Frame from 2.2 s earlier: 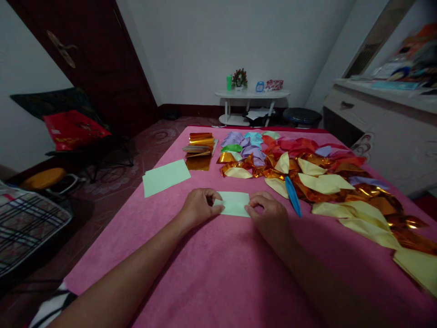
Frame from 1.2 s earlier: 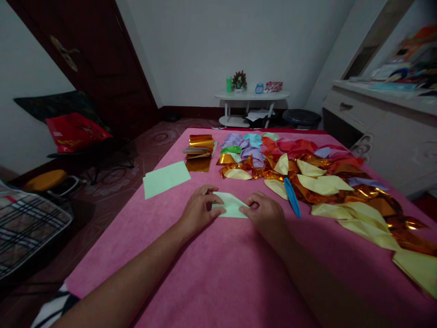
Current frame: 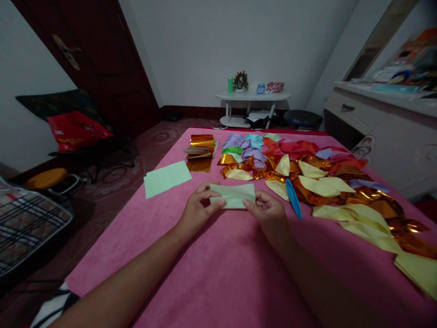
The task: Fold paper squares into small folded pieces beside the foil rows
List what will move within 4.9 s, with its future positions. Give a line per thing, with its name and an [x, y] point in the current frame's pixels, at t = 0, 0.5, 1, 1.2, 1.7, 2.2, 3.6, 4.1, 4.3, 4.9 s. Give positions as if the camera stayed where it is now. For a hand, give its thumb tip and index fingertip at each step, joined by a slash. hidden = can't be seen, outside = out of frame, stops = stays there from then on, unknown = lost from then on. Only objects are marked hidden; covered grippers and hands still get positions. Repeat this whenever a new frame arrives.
light green folded paper: [233, 196] [232, 199] [233, 197] [231, 194] [234, 197] [234, 194] [232, 203] [233, 203] [234, 202] [241, 201]
left hand: [225, 201]/[224, 202] [224, 200]/[225, 206] [227, 203]/[228, 209] [226, 202]/[226, 205] [227, 203]/[227, 209] [223, 199]/[223, 205] [219, 205]/[219, 202] [222, 211]/[229, 213] [222, 213]/[232, 214] [237, 223]/[248, 217]
right hand: [244, 201]/[245, 200] [249, 200]/[252, 192] [245, 200]/[243, 203] [247, 199]/[242, 204] [247, 199]/[251, 203] [250, 196]/[252, 196] [246, 204]/[250, 205] [246, 205]/[249, 206] [247, 203]/[251, 205] [258, 198]/[256, 198]

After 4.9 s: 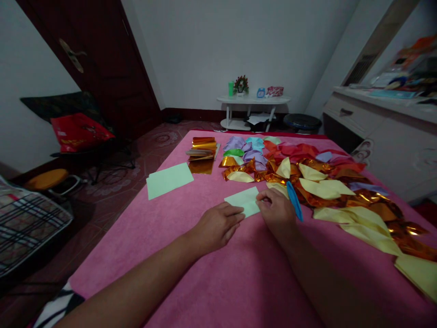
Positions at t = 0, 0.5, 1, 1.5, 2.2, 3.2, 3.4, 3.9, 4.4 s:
left hand: [239, 225]/[250, 219] [238, 225]/[246, 223] [239, 224]/[246, 222] [238, 223]/[244, 224] [238, 223]/[240, 223] [238, 224]/[243, 218] [232, 217]/[240, 217] [233, 213]/[236, 198] [227, 215]/[237, 215]
right hand: [260, 200]/[258, 200] [248, 225]/[238, 208] [246, 240]/[244, 211] [246, 234]/[248, 204] [245, 230]/[247, 203] [267, 206]/[259, 201] [267, 206]/[261, 198] [264, 210]/[258, 199] [263, 211]/[261, 191]

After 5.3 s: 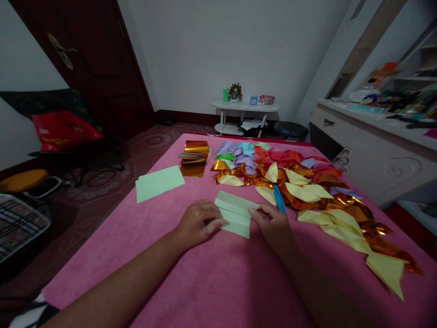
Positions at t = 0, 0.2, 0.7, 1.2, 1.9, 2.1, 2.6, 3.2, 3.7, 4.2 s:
light green folded paper: [235, 215] [235, 213] [233, 216] [231, 216] [232, 208] [230, 209] [230, 219] [222, 216] [219, 214] [218, 214]
left hand: [226, 224]/[223, 225] [220, 212]/[215, 212] [222, 215]/[220, 190] [220, 214]/[226, 208] [223, 210]/[225, 209] [220, 205]/[220, 200] [221, 206]/[224, 207] [215, 205]/[221, 204] [224, 241]/[226, 233] [214, 235]/[220, 231]
right hand: [251, 210]/[251, 217] [251, 210]/[252, 217] [252, 207]/[253, 199] [250, 212]/[248, 198] [246, 212]/[247, 211] [248, 212]/[245, 203] [249, 217]/[239, 210] [244, 227]/[227, 225] [245, 229]/[226, 227] [241, 235]/[228, 237]

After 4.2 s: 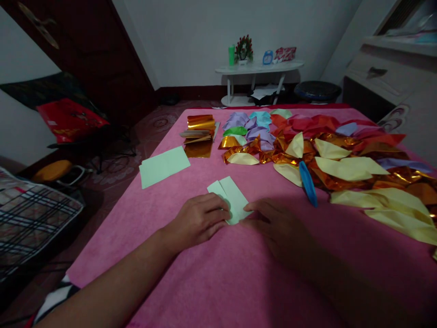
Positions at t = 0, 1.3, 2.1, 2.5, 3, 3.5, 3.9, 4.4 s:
light green folded paper: [229, 200] [232, 198] [233, 198] [231, 197] [230, 198] [239, 198] stops
left hand: [226, 223]/[233, 218] [231, 212]/[226, 215] [227, 210]/[230, 210] [228, 211]/[231, 210] [233, 216]/[233, 217] [234, 219]/[235, 217] [233, 226]/[239, 223] [231, 226]/[238, 224]
right hand: [259, 223]/[242, 224] [255, 224]/[242, 222] [254, 226]/[235, 220] [258, 222]/[238, 215] [257, 209]/[241, 196] [252, 214]/[246, 221] [249, 212]/[248, 217] [247, 213]/[249, 219]

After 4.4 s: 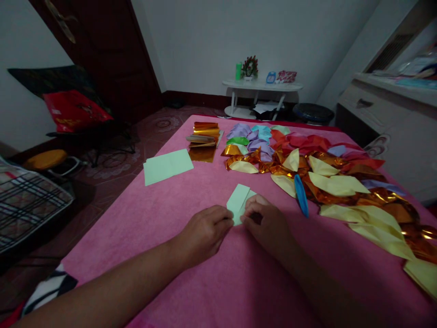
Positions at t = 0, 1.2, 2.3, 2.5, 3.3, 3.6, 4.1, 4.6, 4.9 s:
light green folded paper: [240, 203] [243, 205] [245, 210] stops
left hand: [230, 227]/[236, 226] [230, 214]/[239, 209] [239, 219]/[237, 221] [239, 218]/[237, 220] [240, 218]/[234, 219] [241, 217]/[235, 215] [239, 222]/[234, 224] [241, 219]/[237, 221] [238, 218]/[236, 220]
right hand: [245, 217]/[246, 223] [249, 226]/[248, 230] [258, 250]/[239, 233] [259, 250]/[238, 233] [254, 249]/[237, 233] [254, 248]/[237, 233] [255, 247]/[238, 227] [257, 246]/[239, 229] [254, 247]/[236, 227]

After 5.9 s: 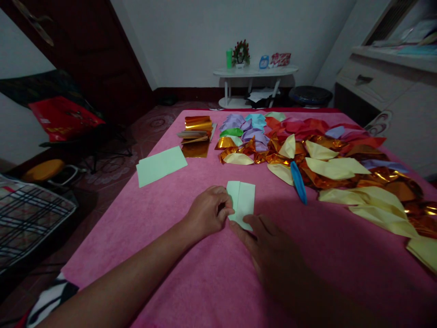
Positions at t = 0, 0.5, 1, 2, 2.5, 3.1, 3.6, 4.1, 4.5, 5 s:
light green folded paper: [240, 204] [239, 205] [240, 198] [239, 199] [248, 197] [260, 180] [261, 237] [255, 231] [255, 234] [257, 226]
left hand: [232, 210]/[229, 213] [232, 217]/[231, 217] [235, 224]/[237, 226] [233, 211]/[225, 203] [241, 214]/[240, 216] [247, 183]/[237, 181] [253, 216]/[240, 205] [253, 198]/[241, 194] [256, 197]/[243, 198] [257, 198]/[250, 199]
right hand: [249, 240]/[231, 223] [260, 230]/[242, 217] [248, 212]/[242, 216] [246, 210]/[242, 202] [247, 207]/[254, 180] [257, 189]/[267, 173] [243, 211]/[251, 215] [245, 202]/[248, 211] [242, 207]/[248, 214] [249, 201]/[253, 210]

